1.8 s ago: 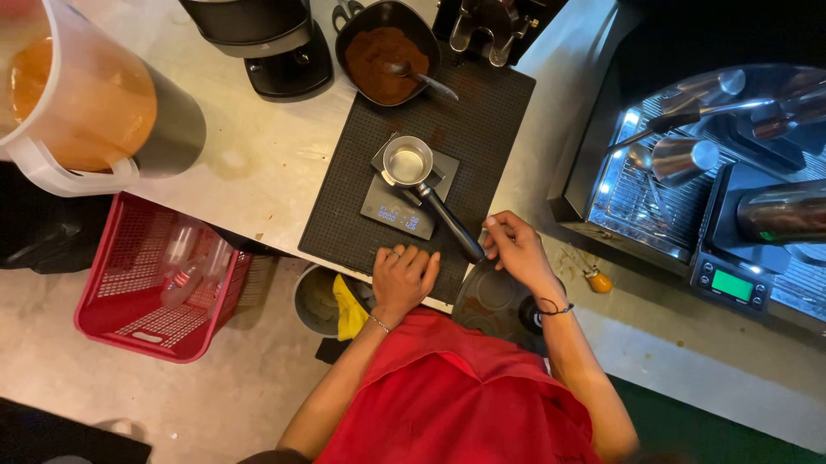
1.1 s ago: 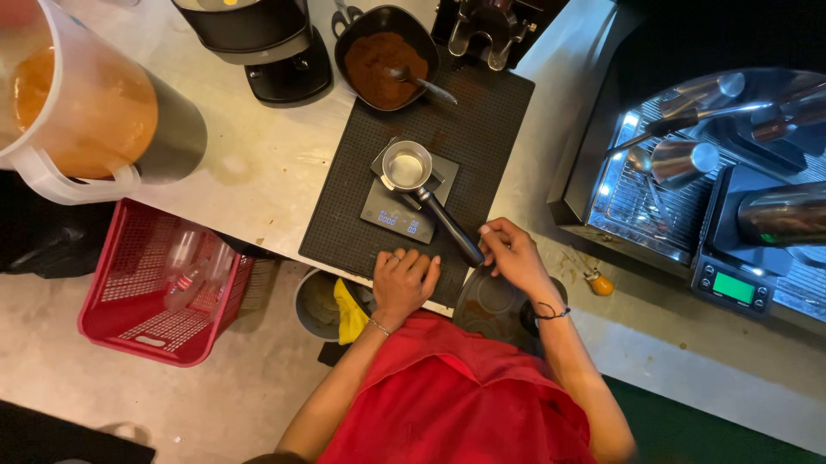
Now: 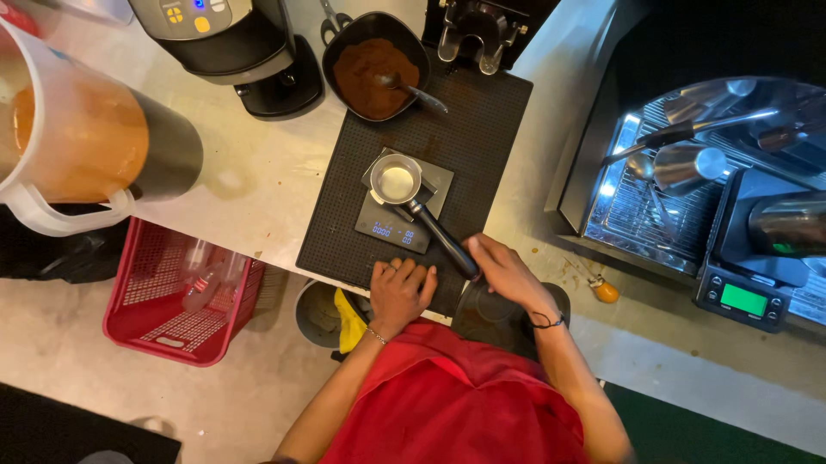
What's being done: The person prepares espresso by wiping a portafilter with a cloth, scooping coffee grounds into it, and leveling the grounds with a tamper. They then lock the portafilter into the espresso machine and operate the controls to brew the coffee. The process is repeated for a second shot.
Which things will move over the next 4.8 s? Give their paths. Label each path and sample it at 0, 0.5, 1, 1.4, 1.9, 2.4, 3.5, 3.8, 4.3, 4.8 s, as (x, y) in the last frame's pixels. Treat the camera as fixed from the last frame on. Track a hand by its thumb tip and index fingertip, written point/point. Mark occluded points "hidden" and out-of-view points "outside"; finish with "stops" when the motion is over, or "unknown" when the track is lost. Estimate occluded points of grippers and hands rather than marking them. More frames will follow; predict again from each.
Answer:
steel portafilter with black handle: (418, 210) (415, 204) (477, 100) (469, 74) (471, 80) (658, 209) stops
left hand: (433, 267)/(420, 284) (433, 266)/(421, 283) (433, 267)/(420, 287) (431, 267)/(419, 288) (433, 268)/(420, 289) (435, 268)/(423, 288) (534, 318)/(517, 337) (529, 313)/(510, 336) (518, 303)/(504, 324) (524, 302)/(511, 330)
right hand: (472, 240)/(462, 252) (425, 248)/(433, 261) (466, 146)/(464, 151) (454, 109)/(450, 121) (448, 109)/(453, 122) (498, 219)/(505, 189) (612, 371)/(624, 355) (616, 368)/(629, 358) stops

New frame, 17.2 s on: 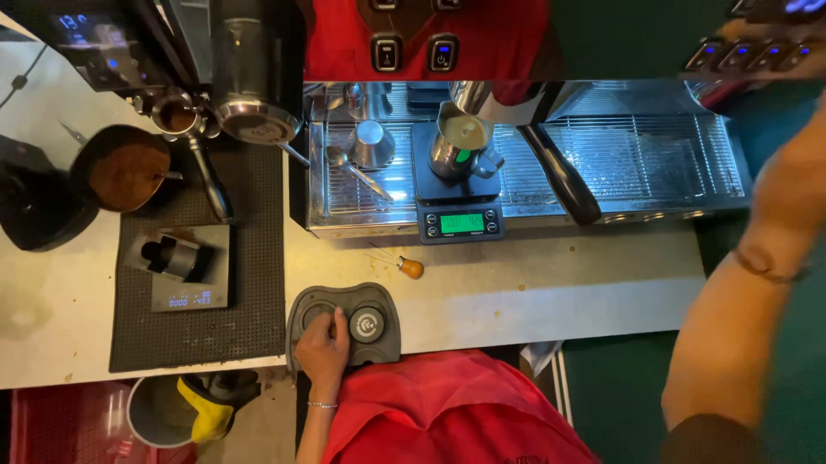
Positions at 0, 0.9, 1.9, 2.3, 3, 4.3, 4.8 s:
spouted steel portafilter with black handle: (542, 147) (542, 147) (542, 147) (542, 147) (416, 112) (212, 404) (186, 421)
yellow and grey cloth: (216, 401) (216, 401) (216, 401) (216, 401) (202, 390) outside outside
black scale with green display: (458, 195) (458, 195) (545, 199) stops
steel pitcher: (458, 144) (458, 144) (554, 143) (564, 145) stops
left hand: (336, 311)/(333, 341) (337, 324)/(342, 329) (526, 248)/(497, 205) (466, 287)/(466, 260) (226, 389)/(198, 407) outside outside
right hand: (813, 118)/(776, 131) (542, 197)/(527, 182) (575, 211)/(579, 189) (593, 190)/(555, 178) (430, 99)/(407, 92) (235, 414)/(242, 401) (206, 436)/(206, 440)

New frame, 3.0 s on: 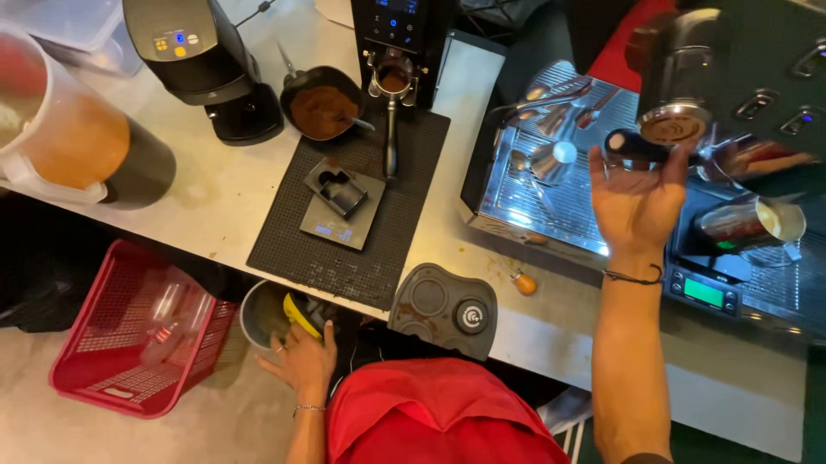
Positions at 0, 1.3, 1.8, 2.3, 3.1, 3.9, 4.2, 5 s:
spouted steel portafilter with black handle: (658, 152) (306, 332) (293, 338) (313, 345) (311, 350) (376, 286) (457, 250) (430, 238)
yellow and grey cloth: (306, 316) (189, 429) (193, 418) (219, 352) (268, 341) (314, 338) (330, 341) (320, 331)
left hand: (327, 323)/(295, 329) outside/(129, 448) (133, 435)/(166, 397) (240, 353)/(200, 324) (264, 329)/(272, 310) (302, 325)/(290, 316) (304, 326)/(300, 313) (295, 255)/(295, 244)
right hand: (681, 146)/(651, 132) (326, 348)/(333, 340) (312, 356)/(310, 360) (318, 359)/(312, 358) (322, 373)/(318, 372) (393, 323)/(380, 314) (467, 283)/(472, 263) (386, 169)/(411, 147)

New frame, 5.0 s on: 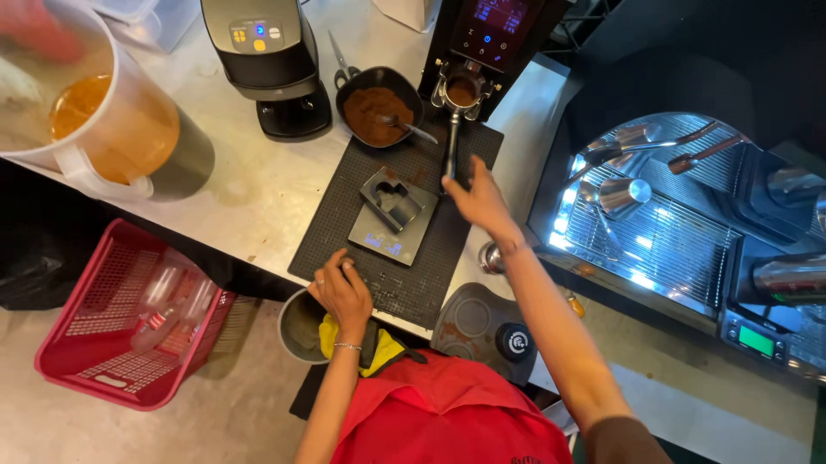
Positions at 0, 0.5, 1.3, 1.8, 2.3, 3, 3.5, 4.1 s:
right hand: (447, 182)/(472, 161) (447, 142)/(439, 154) (430, 140)/(438, 160) (427, 139)/(433, 156) (428, 139)/(437, 156) (430, 140)/(439, 161) (430, 142)/(444, 148) (444, 148)/(447, 159)

